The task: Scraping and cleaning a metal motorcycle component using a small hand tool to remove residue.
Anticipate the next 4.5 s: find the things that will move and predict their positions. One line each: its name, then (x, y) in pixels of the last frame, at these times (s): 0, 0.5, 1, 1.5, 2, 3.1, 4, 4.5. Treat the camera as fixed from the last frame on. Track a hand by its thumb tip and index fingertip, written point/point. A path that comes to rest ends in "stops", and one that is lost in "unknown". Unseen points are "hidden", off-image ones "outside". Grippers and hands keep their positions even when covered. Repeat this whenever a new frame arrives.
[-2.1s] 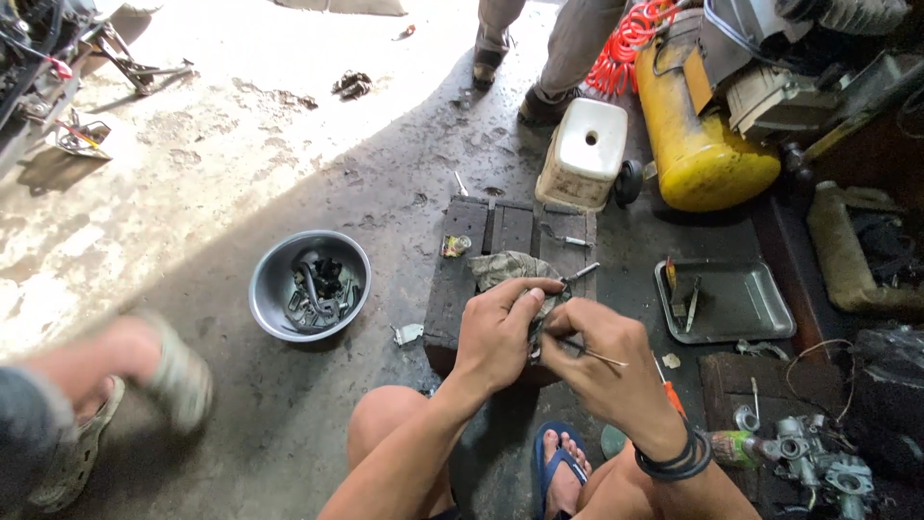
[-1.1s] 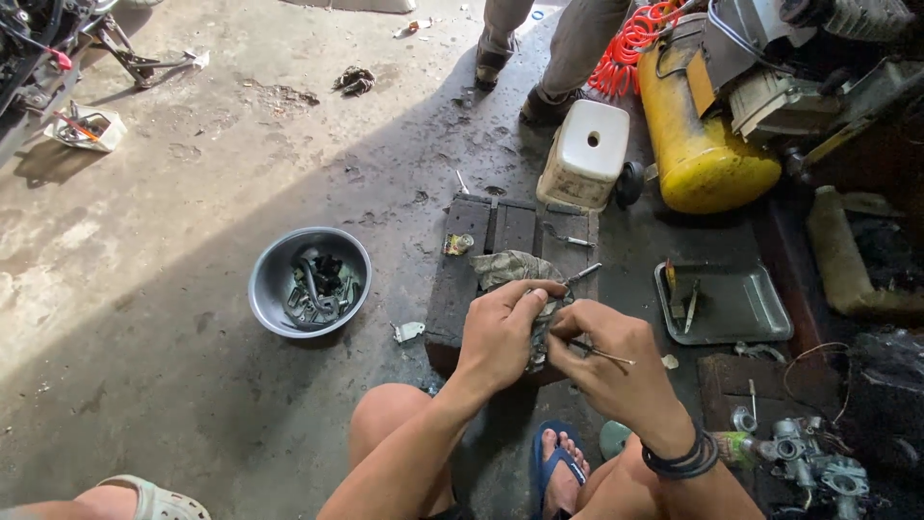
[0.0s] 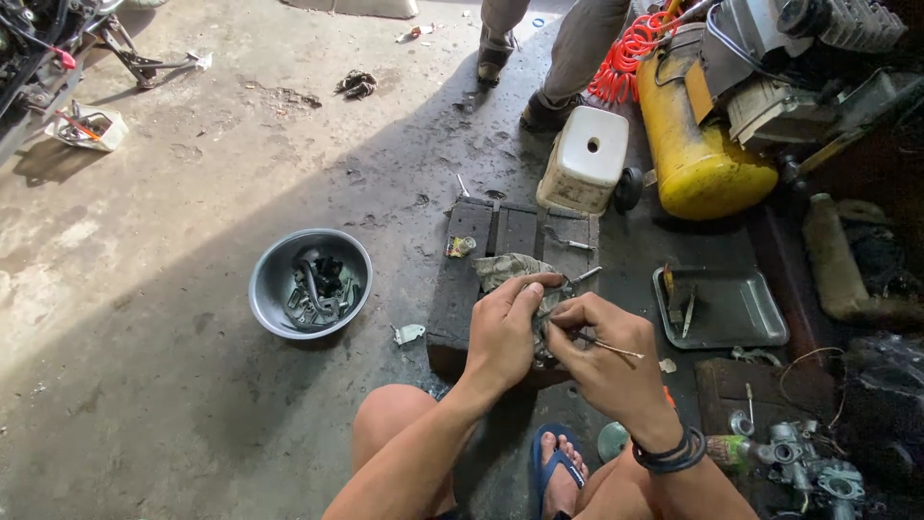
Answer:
thin metal scraping tool: (603, 344) (604, 340) (605, 340) (590, 346) (590, 350) (665, 317) (645, 341) (655, 340)
left hand: (533, 289)/(561, 276) (532, 287)/(557, 270) (538, 289)/(562, 275) (540, 288)/(562, 277) (543, 296)/(564, 287) (526, 280)/(544, 255) (549, 293)/(553, 262) (538, 288)/(539, 263)
right hand: (544, 319)/(556, 329) (552, 312)/(562, 322) (556, 317)/(566, 328) (552, 317)/(560, 327) (547, 334)/(559, 344) (604, 297)/(615, 299) (590, 310)/(595, 302) (609, 297)/(602, 314)

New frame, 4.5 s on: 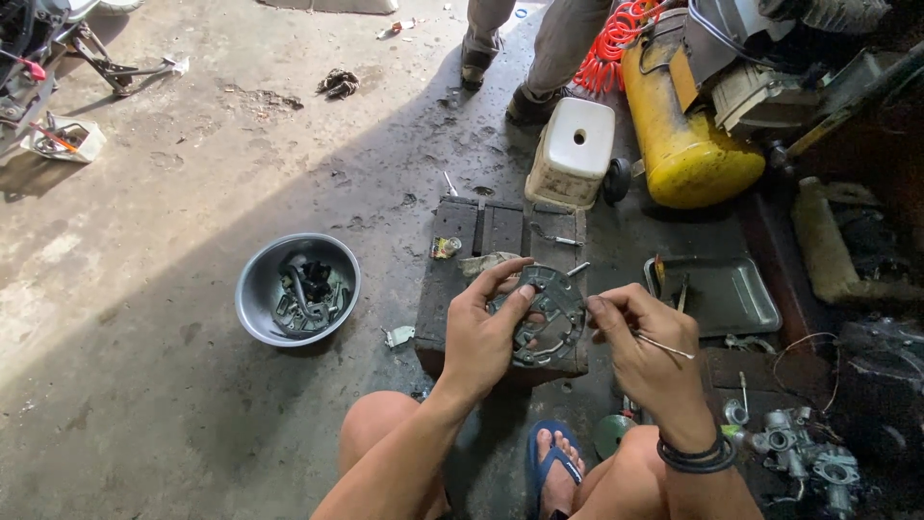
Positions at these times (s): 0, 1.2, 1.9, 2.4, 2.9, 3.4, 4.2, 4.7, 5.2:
thin metal scraping tool: (642, 338) (604, 343) (598, 343) (606, 339) (600, 332) (597, 329) (588, 339) (591, 334) (599, 337)
left hand: (523, 288)/(524, 263) (536, 295)/(541, 263) (534, 296)/(537, 264) (540, 305)/(543, 273) (536, 302)/(540, 269) (536, 298)/(540, 266) (527, 293)/(527, 269) (526, 291)/(525, 268) (516, 285)/(514, 260)
right hand: (595, 295)/(589, 313) (560, 304)/(568, 311) (546, 314)/(552, 320) (552, 313)/(559, 323) (551, 307)/(560, 316) (563, 295)/(561, 300) (553, 303)/(559, 308) stops

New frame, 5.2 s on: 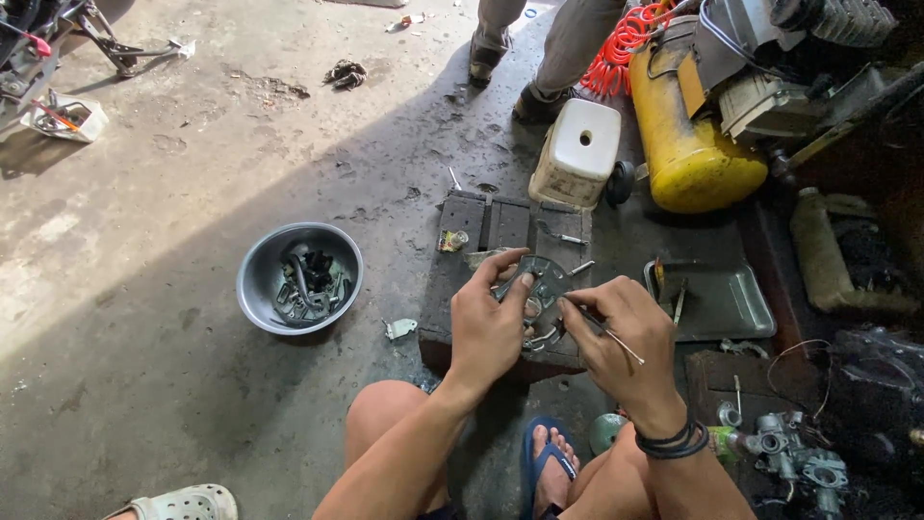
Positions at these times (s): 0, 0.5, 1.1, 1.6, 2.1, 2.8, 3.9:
round grey metal motorcycle plate: (537, 302) (537, 299) (542, 299) (529, 299) (535, 301) (533, 310) (528, 325)
thin metal scraping tool: (605, 331) (606, 329) (604, 326) (632, 321) (608, 335) (604, 349) (594, 352)
left hand: (524, 278)/(523, 254) (531, 280)/(529, 251) (537, 282)/(536, 254) (517, 276)/(515, 249) (521, 276)/(521, 255) (526, 282)/(531, 262) (531, 298)/(534, 279)
right hand: (560, 299)/(569, 301) (565, 298)/(569, 305) (563, 302)/(567, 306) (577, 292)/(582, 286) (552, 315)/(560, 309) (549, 328)/(555, 329) (544, 338)/(549, 336)

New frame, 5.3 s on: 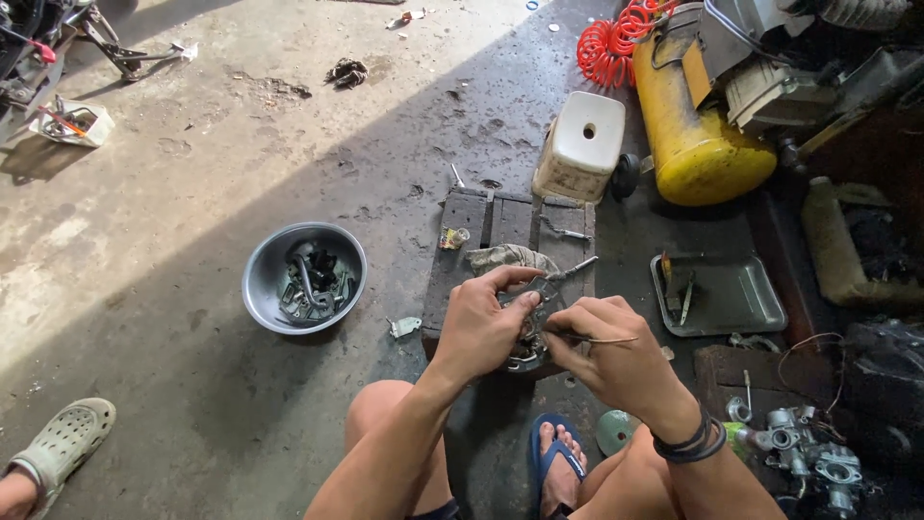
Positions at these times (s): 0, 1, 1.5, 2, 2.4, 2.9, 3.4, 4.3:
round grey metal motorcycle plate: (531, 322) (533, 311) (533, 308) (533, 303) (531, 302) (531, 299) (542, 293) (553, 308)
thin metal scraping tool: (592, 339) (599, 320) (596, 321) (589, 324) (585, 323) (612, 312) (649, 283) (618, 333)
left hand: (536, 296)/(542, 273) (536, 292)/(540, 264) (536, 288)/(538, 259) (533, 284)/(536, 258) (528, 280)/(531, 255) (519, 274)/(521, 248) (515, 283)/(524, 253) (521, 278)/(538, 292)
right hand: (546, 337)/(549, 331) (557, 317)/(564, 309) (551, 316)/(557, 307) (543, 322)/(545, 318) (540, 320)/(546, 316) (556, 310)/(562, 308) (598, 267)/(593, 265) (555, 307)/(562, 302)

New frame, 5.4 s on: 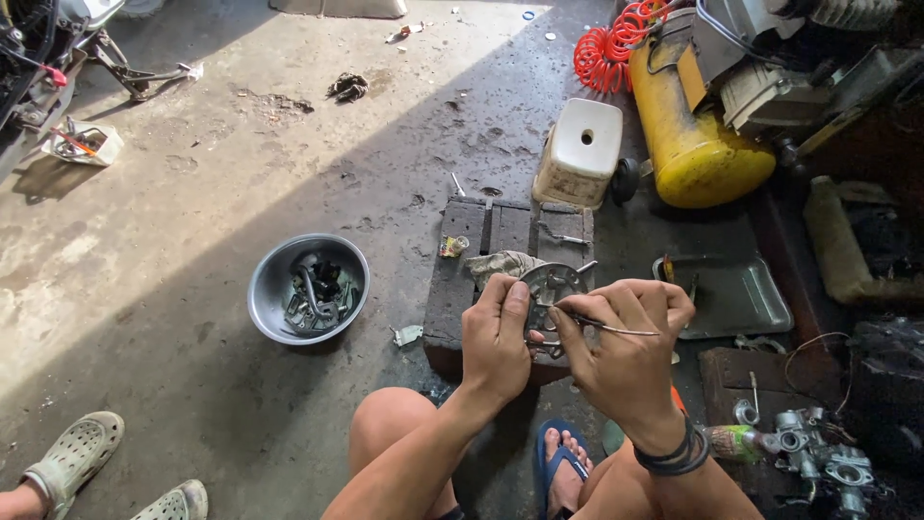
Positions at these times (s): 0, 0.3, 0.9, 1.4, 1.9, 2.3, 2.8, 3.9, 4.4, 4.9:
round grey metal motorcycle plate: (549, 309) (551, 310) (549, 309) (550, 309) (549, 311) (550, 323) (553, 337) (547, 344) (545, 340) (545, 325)
thin metal scraping tool: (605, 326) (604, 322) (601, 326) (599, 324) (600, 325) (599, 320) (603, 331) (594, 350) (594, 343) (601, 327)
left hand: (520, 287)/(529, 307) (517, 286)/(532, 303) (512, 284)/(528, 299) (518, 285)/(527, 305) (511, 283)/(527, 302) (521, 287)/(537, 309) (538, 294)/(547, 318) (535, 292)/(520, 326) (532, 294)/(521, 327) (523, 287)/(532, 307)
right hand: (555, 310)/(563, 309) (551, 310)/(558, 307) (546, 311)/(552, 306) (546, 312)/(554, 310) (549, 316)/(556, 313) (546, 310)/(552, 309) (552, 318)/(557, 314) (544, 339)/(550, 336) (544, 338)/(550, 332) (552, 318)/(561, 316)

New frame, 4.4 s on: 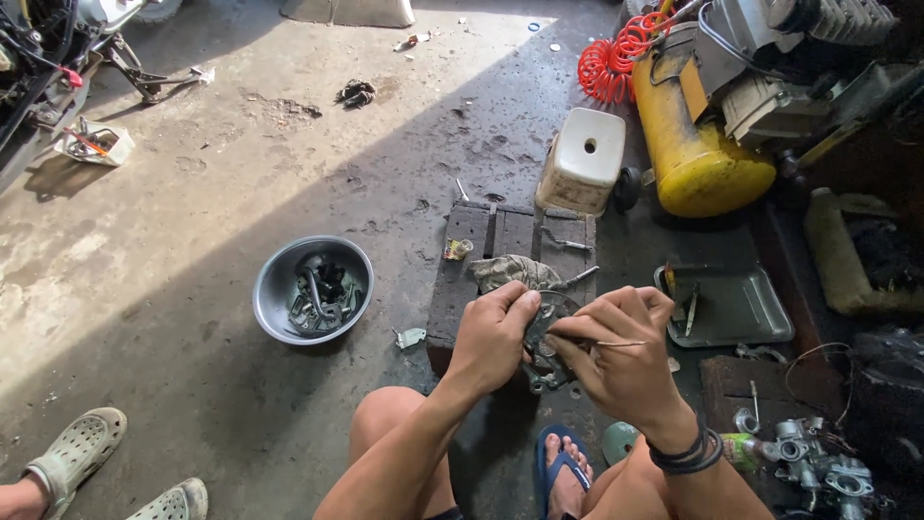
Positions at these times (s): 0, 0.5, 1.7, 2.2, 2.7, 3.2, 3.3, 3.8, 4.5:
round grey metal motorcycle plate: (547, 339) (547, 324) (552, 328) stops
thin metal scraping tool: (595, 342) (602, 327) (661, 314) (652, 326) (641, 329) (650, 326) (639, 332) (645, 326) (648, 321)
left hand: (535, 294)/(523, 326) (526, 287)/(535, 307) (509, 274)/(538, 304) (517, 278)/(521, 312) (551, 300)/(544, 317) (554, 302)/(545, 322) (552, 302)/(546, 317) (551, 300)/(550, 311) (552, 303)/(552, 312)
right hand: (546, 337)/(552, 331) (554, 318)/(563, 316) (611, 288)/(608, 277) (599, 304)/(601, 297) (590, 303)/(591, 297) (597, 299)/(599, 291) (587, 306)/(588, 300) (584, 302)/(587, 302) (596, 288)/(599, 287)

